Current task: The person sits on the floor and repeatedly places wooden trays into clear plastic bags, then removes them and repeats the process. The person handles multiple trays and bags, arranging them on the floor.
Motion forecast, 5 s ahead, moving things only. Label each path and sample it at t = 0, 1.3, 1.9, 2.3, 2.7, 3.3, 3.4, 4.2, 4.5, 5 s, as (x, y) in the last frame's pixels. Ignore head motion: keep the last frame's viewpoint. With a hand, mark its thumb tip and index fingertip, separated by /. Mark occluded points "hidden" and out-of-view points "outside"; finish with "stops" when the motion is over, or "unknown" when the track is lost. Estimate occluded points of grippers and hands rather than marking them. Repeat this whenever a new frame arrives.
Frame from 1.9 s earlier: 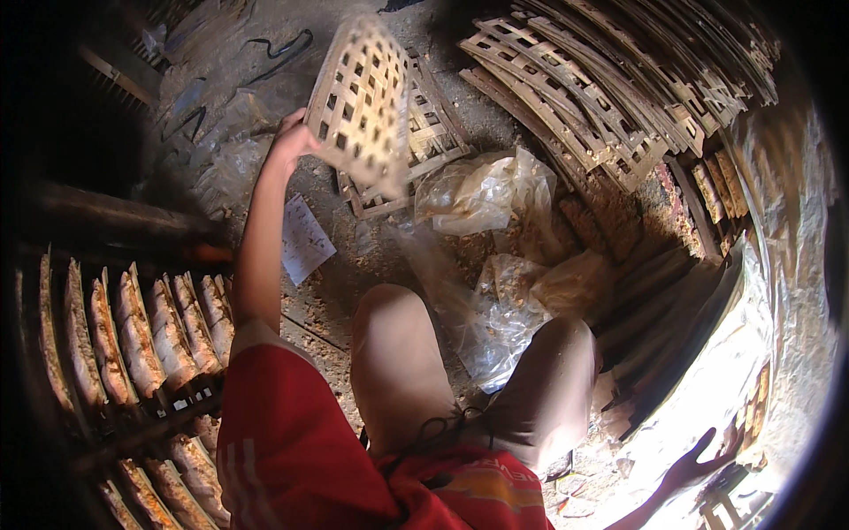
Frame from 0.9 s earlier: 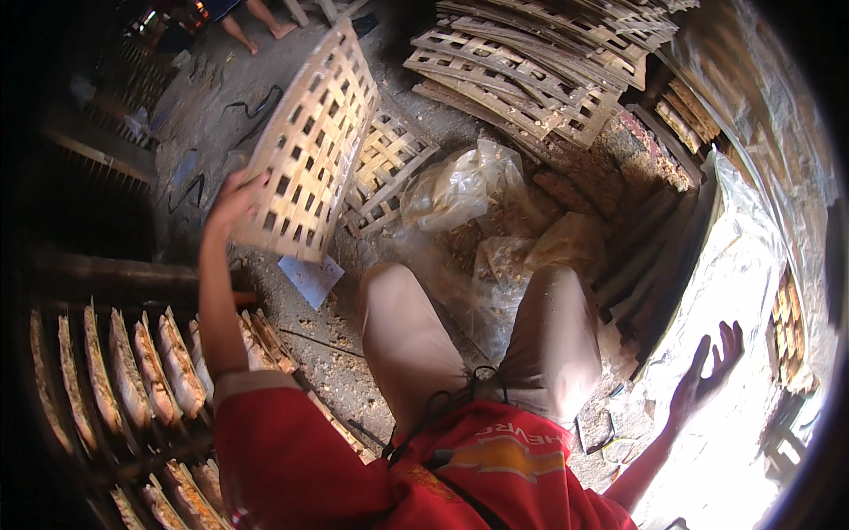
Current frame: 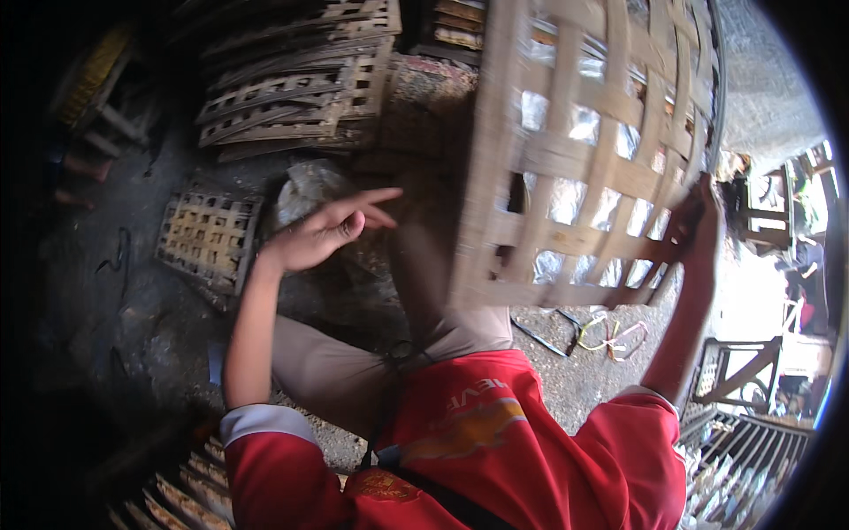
woven bamboo tray: (597, 152) (576, 170) stops
clear plastic sheet: (308, 192) (301, 204) (285, 208) (272, 246) (264, 215) (275, 236) (276, 229) (276, 208) (275, 205) (269, 210)
left hand: (360, 229)/(373, 188) (294, 227)/(282, 218) (271, 190)/(276, 161) (256, 194)/(247, 165) (227, 189)/(220, 191) (244, 209)/(235, 207) (248, 198)/(241, 196) (242, 188)/(236, 189) (234, 187)/(230, 188) (223, 192)/(216, 197)
right hand: (707, 172)/(696, 199) (598, 187)/(625, 151) (368, 231)/(387, 170) (284, 202)/(283, 176) (254, 186)/(261, 160) (270, 226)/(270, 212) (279, 230)/(283, 218) (293, 231)/(298, 221) (293, 226)/(305, 217) (315, 233)/(320, 220)

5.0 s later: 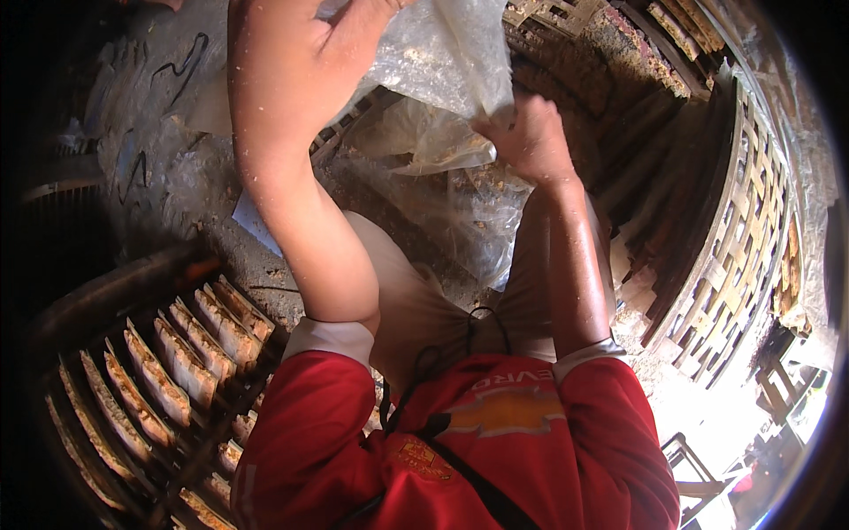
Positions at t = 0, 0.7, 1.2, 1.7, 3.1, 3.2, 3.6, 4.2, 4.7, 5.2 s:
clear plastic sheet: (424, 60) (404, 59) (341, 77) (328, 94) (466, 86) (470, 85) (471, 67) (503, 22) (489, 25) (452, 35)
left hand: outside outside (193, 9)/(184, 9) (144, 55)/(123, 71) (485, 48)/(454, 51) (484, 50)/(453, 52) (420, 33)/(400, 42) outside outside outside
right hand: (474, 121)/(485, 109) (460, 117)/(467, 108) (495, 143)/(511, 134) (525, 156)/(527, 145) (559, 104)/(562, 93) (567, 111)/(568, 96) (589, 109)/(592, 97) (510, 19)/outside (490, 54)/(514, 37) (500, 72)/(499, 54)

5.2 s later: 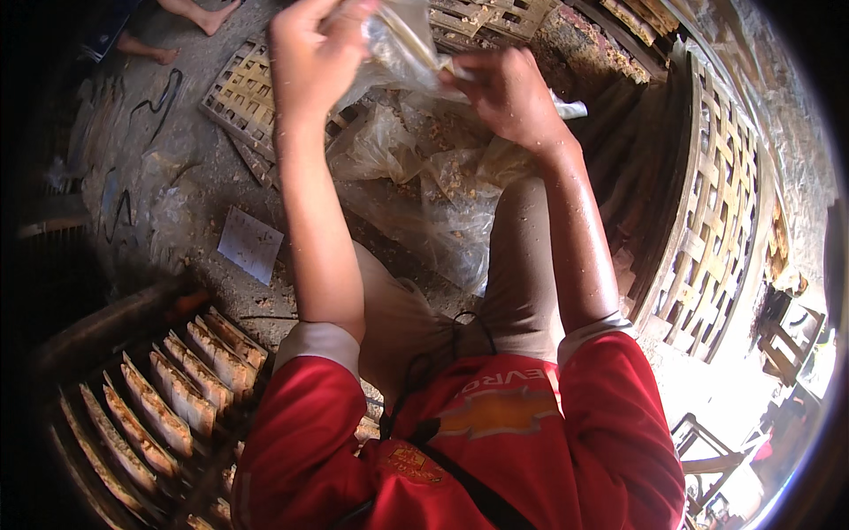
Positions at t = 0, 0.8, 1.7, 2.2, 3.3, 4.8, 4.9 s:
clear plastic sheet: (401, 53) (415, 94) (372, 59) (380, 70) (400, 92) outside outside
left hand: (367, 4)/(371, 7) (402, 9)/(402, 12) (358, 8)/(344, 8) outside (349, 14)/(336, 22) (121, 69)/(156, 48) (116, 76)/(155, 47)
right hand: (450, 81)/(448, 65) (411, 56)/(404, 35) (412, 95)/(420, 91) (485, 132)/(499, 122) (459, 125)/(460, 117) unknown

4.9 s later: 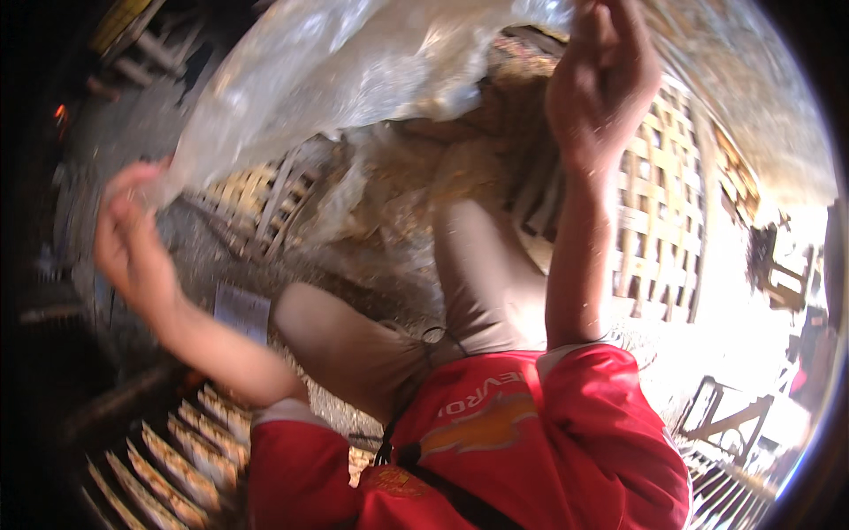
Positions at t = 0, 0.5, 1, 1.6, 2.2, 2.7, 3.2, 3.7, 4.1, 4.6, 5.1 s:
clear plastic sheet: (358, 66) (766, 85) (701, 160) (612, 194) (626, 200) (643, 213) (665, 213) (657, 203) (653, 198) stops

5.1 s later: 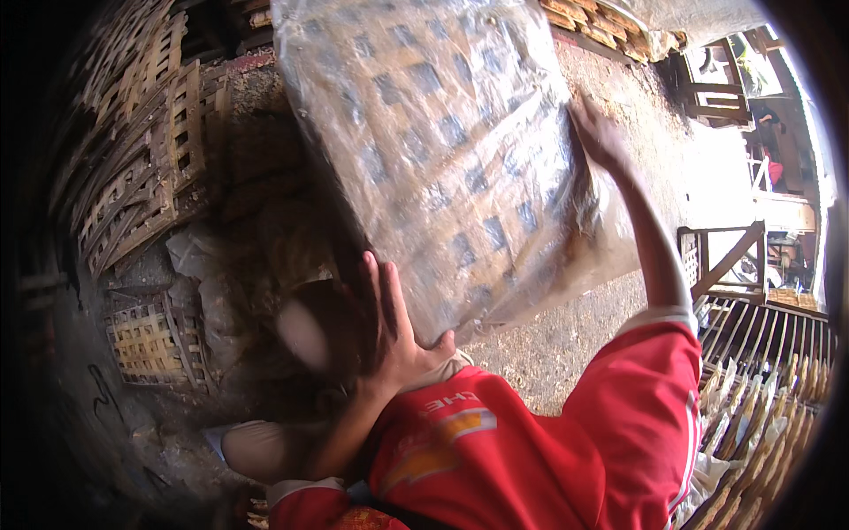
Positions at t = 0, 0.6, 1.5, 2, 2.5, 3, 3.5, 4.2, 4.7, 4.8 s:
clear plastic sheet: (444, 159) (438, 148) (449, 181) (454, 179) (524, 261) (582, 196) (415, 220) (437, 142) stops
left hand: (450, 328)/(382, 263) (449, 330)/(377, 265) (451, 327)/(385, 262) (449, 347)/(400, 278) (422, 421)/(461, 417) outside (287, 63)/(270, 62) (271, 35)/(247, 23) (448, 143)/(395, 86) (450, 141)/(396, 85)
right hand: (553, 107)/(556, 79) (454, 91)/(437, 52) (573, 209)/(580, 173) (608, 254)/(619, 211) (717, 264)/(710, 243) unknown

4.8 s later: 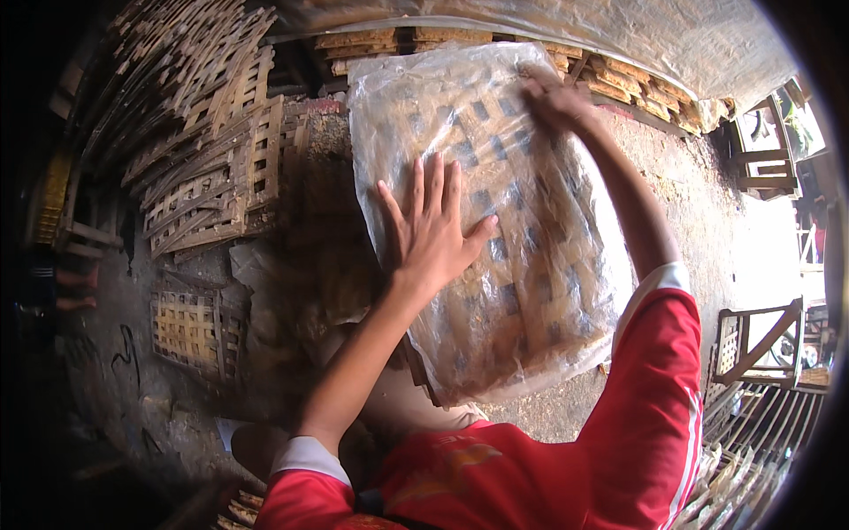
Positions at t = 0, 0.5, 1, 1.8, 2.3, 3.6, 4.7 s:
clear plastic sheet: (484, 219) (481, 217) (482, 229) (468, 255) (469, 236) (400, 255) (400, 255)
woven bamboo tray: (186, 329) (186, 329) (186, 329) (186, 329) (186, 329) (190, 330) (130, 365)
left hand: (490, 221)/(450, 164) (486, 223)/(446, 165) (486, 222)/(442, 161) (469, 363)/(412, 288) (465, 363)/(410, 286) (223, 358)/(227, 363) (221, 467)/(230, 450)
right hand: (522, 88)/(531, 73) (505, 112)/(505, 87) (514, 98)/(525, 71) (560, 252)/(576, 212) (509, 284)/(500, 244) (525, 228)/(553, 207) (217, 342)/(212, 288)

